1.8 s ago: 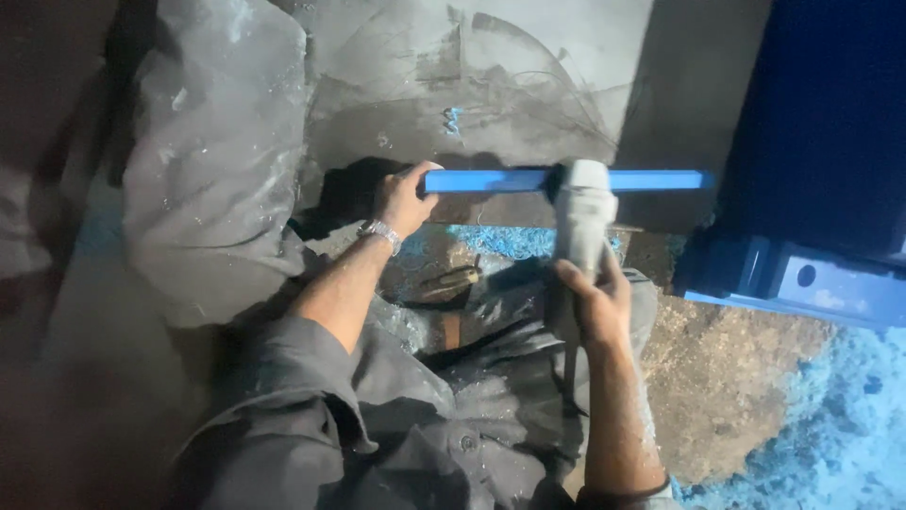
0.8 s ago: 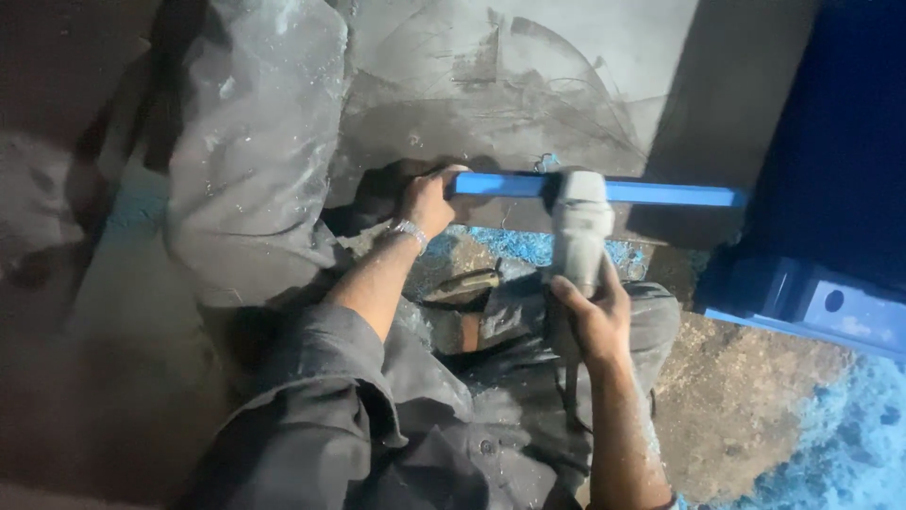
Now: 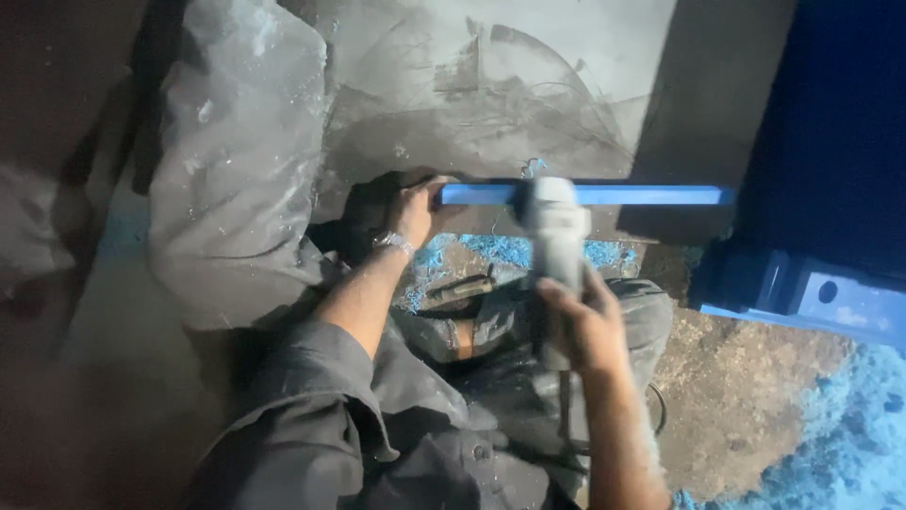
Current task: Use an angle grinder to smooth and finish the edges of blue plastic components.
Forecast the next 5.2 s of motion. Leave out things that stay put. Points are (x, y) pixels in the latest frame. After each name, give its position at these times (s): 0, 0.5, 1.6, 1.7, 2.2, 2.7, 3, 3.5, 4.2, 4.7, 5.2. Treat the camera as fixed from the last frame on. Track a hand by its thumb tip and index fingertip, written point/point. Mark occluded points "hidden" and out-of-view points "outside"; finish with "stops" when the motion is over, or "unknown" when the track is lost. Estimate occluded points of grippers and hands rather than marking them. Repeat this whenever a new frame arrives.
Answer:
blue plastic plank with two holes: (586, 194) (573, 185) (587, 196) (586, 196) (573, 189) (567, 190) (563, 191) (497, 197) (497, 192) (461, 117) (582, 146)
grey angle grinder: (558, 261) (629, 271) (559, 271) (570, 272) (529, 267) (698, 266) (618, 276) (552, 267) (711, 320) (684, 334) (661, 345)
left hand: (463, 206)/(456, 182) (458, 204)/(457, 178) (445, 205)/(451, 178) (442, 204)/(450, 179) (431, 200)/(444, 180) (444, 208)/(447, 184) (479, 199)/(493, 184) (413, 210)/(425, 186) (388, 208)/(372, 183) (347, 151)/(323, 118) (547, 173)/(591, 109)
right hand: (546, 284)/(562, 252) (619, 295)/(639, 264) (543, 298)/(564, 261) (555, 301)/(577, 266) (519, 294)/(541, 253) (689, 276)/(697, 255) (609, 301)/(633, 273) (539, 297)/(561, 253) (702, 335)/(707, 309) (673, 363)/(679, 324) (641, 389)/(660, 335)

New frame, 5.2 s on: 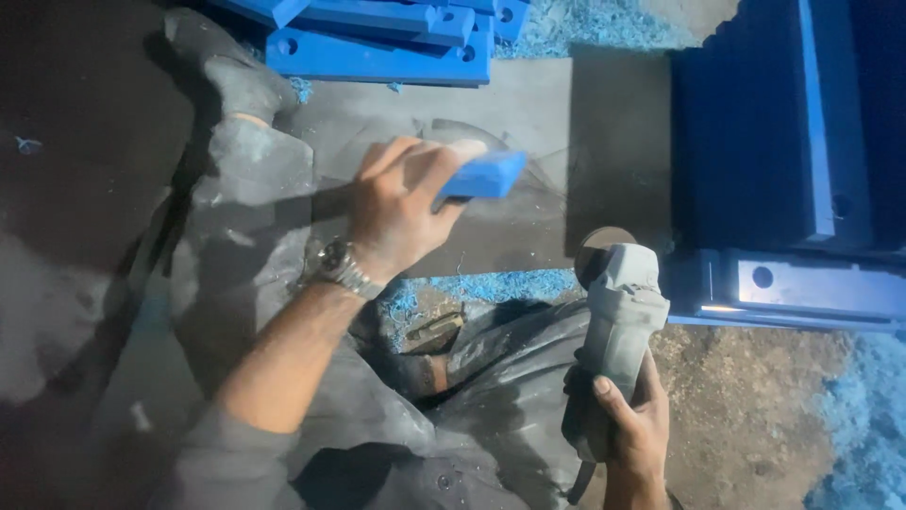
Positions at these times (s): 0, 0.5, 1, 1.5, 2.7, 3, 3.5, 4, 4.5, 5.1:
blue plastic plank with two holes: (478, 176) (531, 165) (534, 195) (535, 212) (542, 217) (547, 216) (544, 215) (510, 160) (464, 204) (430, 235)
grey angle grinder: (617, 340) (645, 354) (659, 363) (655, 369) (646, 420) (574, 407) (723, 430) (682, 392) (645, 352) (602, 305)
left hand: (466, 201)/(470, 148) (505, 173)/(533, 138) (509, 204)/(531, 146) (523, 260)/(540, 220) (540, 272)/(547, 234) (533, 261)/(547, 239) (536, 238)/(539, 211) (494, 185)/(470, 161) (468, 207)/(453, 170) (470, 246)/(475, 224)
right hand: (602, 381)/(620, 334) (627, 391)/(640, 344) (633, 407)/(654, 355) (618, 429)/(656, 368) (624, 491)/(655, 420) (561, 492)/(597, 411) (707, 484)/(728, 436) (667, 436)/(679, 397) (629, 391)/(637, 356) (585, 330)/(612, 296)

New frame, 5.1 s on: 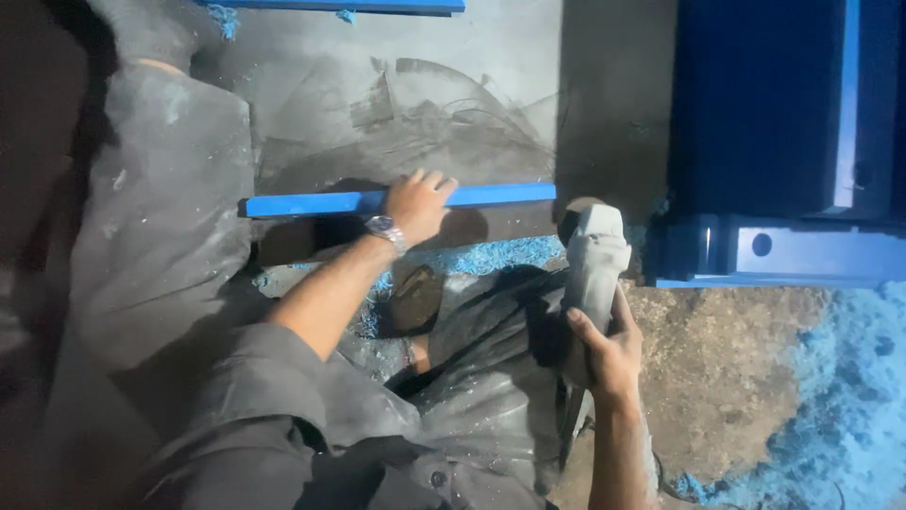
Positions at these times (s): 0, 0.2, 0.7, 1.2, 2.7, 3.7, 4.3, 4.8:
blue plastic plank with two holes: (402, 200) (406, 199) (401, 200) (396, 202) (481, 207) (486, 205) (477, 212) (483, 204)
grey angle grinder: (592, 286) (593, 269) (581, 255) (495, 248) (476, 262) (487, 271) (592, 271) (497, 266)
left hand: (447, 212)/(453, 187) (387, 218)/(377, 194) (369, 218)/(356, 199) (362, 218)/(355, 200) (366, 219)/(373, 209) (367, 215)/(373, 208) (380, 228)/(369, 213) (367, 212)/(374, 208)
right hand: (573, 314)/(602, 274) (571, 297)/(600, 259) (559, 282)/(593, 246) (480, 280)/(518, 234) (460, 295)/(493, 247) (470, 306)/(499, 253) (572, 296)/(599, 262) (483, 285)/(501, 247)

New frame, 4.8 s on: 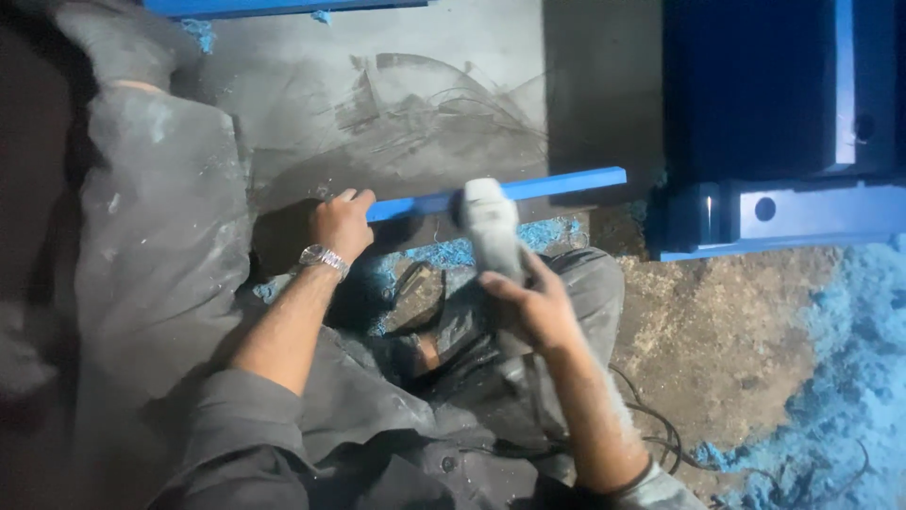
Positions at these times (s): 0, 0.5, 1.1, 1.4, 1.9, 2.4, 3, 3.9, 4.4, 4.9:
blue plastic plank with two holes: (478, 195) (480, 195) (515, 182) (516, 183) (515, 176) (527, 174) (529, 178) (521, 173) (501, 185) (463, 180)
grey angle grinder: (497, 261) (680, 227) (493, 269) (466, 278) (439, 265) (417, 271) (491, 269) (606, 220) (664, 267) (650, 152)
left hand: (361, 213)/(368, 208) (381, 226)/(370, 209) (385, 228)/(395, 204) (390, 228)/(394, 205) (403, 225)/(389, 200) (408, 220)/(400, 196) (402, 221)/(402, 195) (408, 220)/(399, 200) (408, 231)/(422, 200) (355, 219)/(358, 209)
right hand: (483, 281)/(500, 240) (674, 232)/(676, 216) (498, 298)/(528, 242) (483, 302)/(514, 245) (455, 302)/(483, 243) (448, 298)/(473, 239) (515, 285)/(543, 237) (621, 228)/(627, 208) (711, 327)/(675, 270) (629, 189)/(686, 137)

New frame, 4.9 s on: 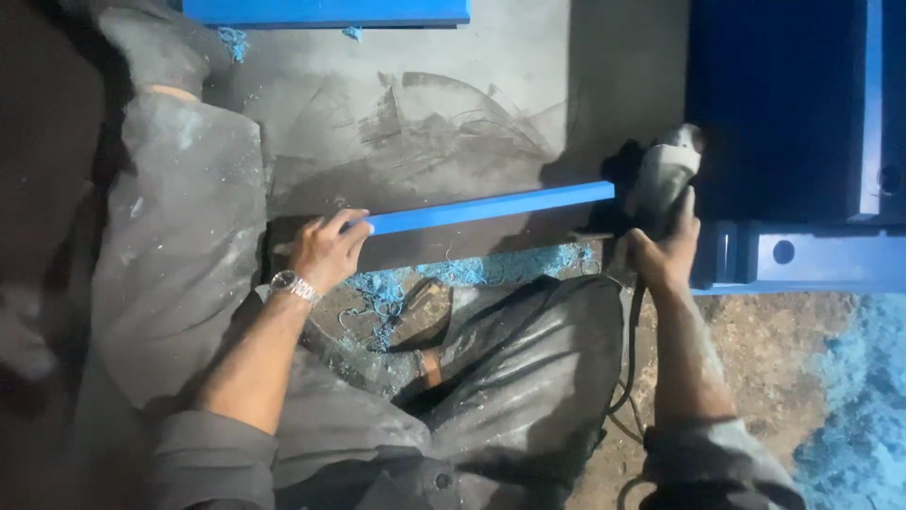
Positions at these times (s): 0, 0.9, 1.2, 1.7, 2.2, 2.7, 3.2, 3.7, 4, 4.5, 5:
blue plastic plank with two holes: (470, 210) (431, 221) (417, 233) (411, 250) (398, 245) (406, 238) (402, 238) (399, 241) (400, 241) (407, 236) (409, 263)
grey angle grinder: (654, 198) (623, 177) (621, 183) stops
small hand deburring tool: (415, 296) (415, 296) (415, 296) (401, 318) (517, 263) (526, 214) (534, 212) (509, 216) (525, 209) (564, 268) (541, 273)
left hand: (361, 239)/(366, 230) (342, 250)/(341, 218) (328, 257)/(328, 226) (322, 273)/(324, 240) (414, 279)/(404, 209) (390, 263)/(408, 202) (410, 258)/(409, 203) (419, 277)/(413, 206) (416, 278)/(409, 207) (408, 280)/(411, 203) (383, 255)/(388, 231)
right hand: (632, 230)/(689, 184) (598, 226)/(628, 196) (583, 238)/(603, 206) (406, 341)/(398, 314) (517, 275)/(512, 248) (532, 217)/(531, 210) (541, 216)/(549, 220) (509, 218)/(524, 214) (522, 206)/(545, 198) (575, 261)/(567, 263) (536, 268)/(543, 279)

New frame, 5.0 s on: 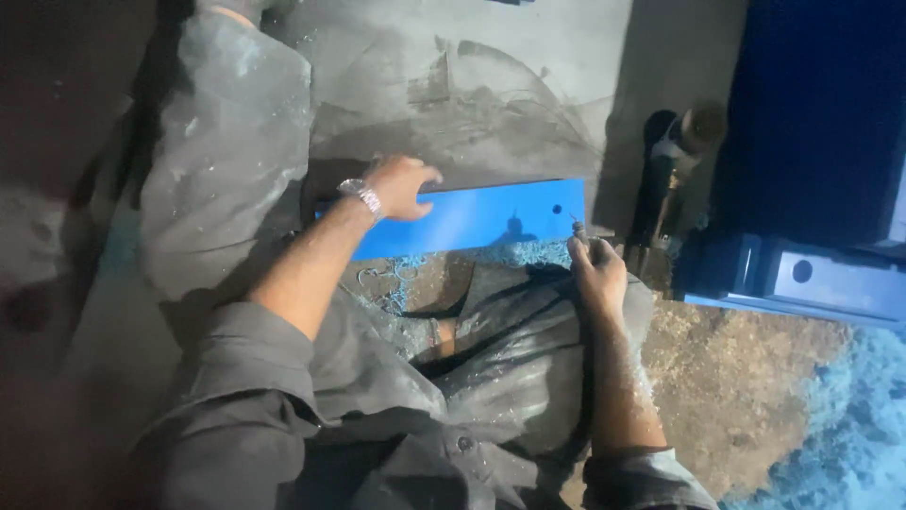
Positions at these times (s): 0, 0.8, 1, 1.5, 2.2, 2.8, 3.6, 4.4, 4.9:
blue plastic plank with two holes: (450, 220) (438, 189) (435, 178) (446, 168) (443, 166) (439, 177) (442, 184) (462, 198) outside
small hand deburring tool: (582, 241) (596, 235) (595, 233) (590, 235) (551, 212) (530, 200) (491, 270) hidden hidden
left hand: (428, 207)/(434, 186) (419, 197)/(434, 160) (442, 210)/(442, 145) (444, 216)/(421, 167) (426, 220)/(370, 171) (422, 222)/(374, 168) (371, 174)/(320, 142) (344, 161)/(320, 158) outside
right hand: (575, 238)/(579, 251) (591, 231)/(585, 243) (589, 230)/(585, 234) (585, 229)/(582, 236) (543, 208)/(559, 185) (530, 200)/(550, 167) (545, 210)/(579, 195) (576, 228)/(567, 243) (669, 46)/(647, 32)

